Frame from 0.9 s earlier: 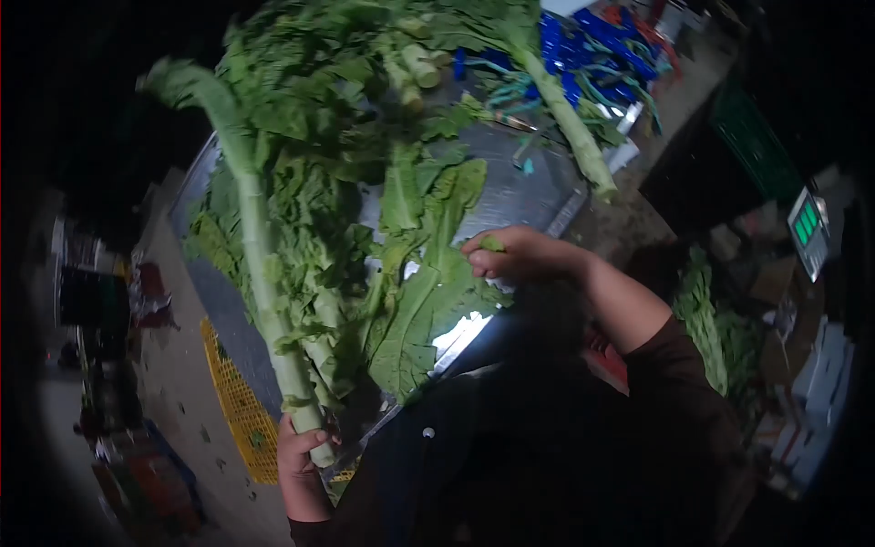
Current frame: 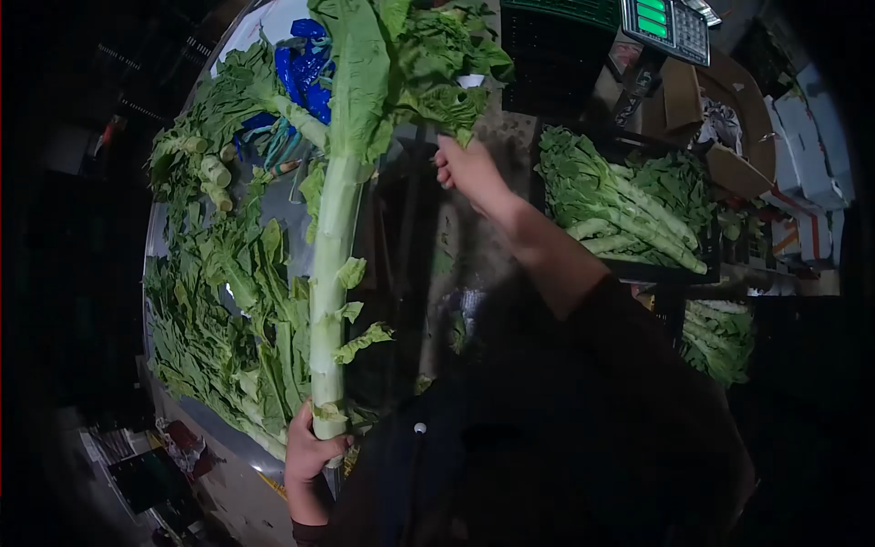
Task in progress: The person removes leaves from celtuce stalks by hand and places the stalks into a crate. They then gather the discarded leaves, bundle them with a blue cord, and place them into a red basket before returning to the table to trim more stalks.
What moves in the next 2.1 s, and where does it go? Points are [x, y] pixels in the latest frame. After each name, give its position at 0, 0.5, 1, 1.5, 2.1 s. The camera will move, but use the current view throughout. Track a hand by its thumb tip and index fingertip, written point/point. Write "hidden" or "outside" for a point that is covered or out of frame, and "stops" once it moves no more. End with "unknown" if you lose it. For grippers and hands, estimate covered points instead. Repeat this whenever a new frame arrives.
long leafy celtuce stalk: [339, 205] [343, 161] [637, 150] [684, 158] [637, 206]
left hand: [351, 441]/[338, 403] [372, 393]/[356, 359] [528, 291]/[534, 252] [589, 238]/[582, 230] [544, 142]/[562, 156]
right hand: [442, 141]/[436, 147] [411, 275]/[380, 241] [628, 162]/[613, 145] [688, 189]/[691, 171] [671, 233]/[661, 207]

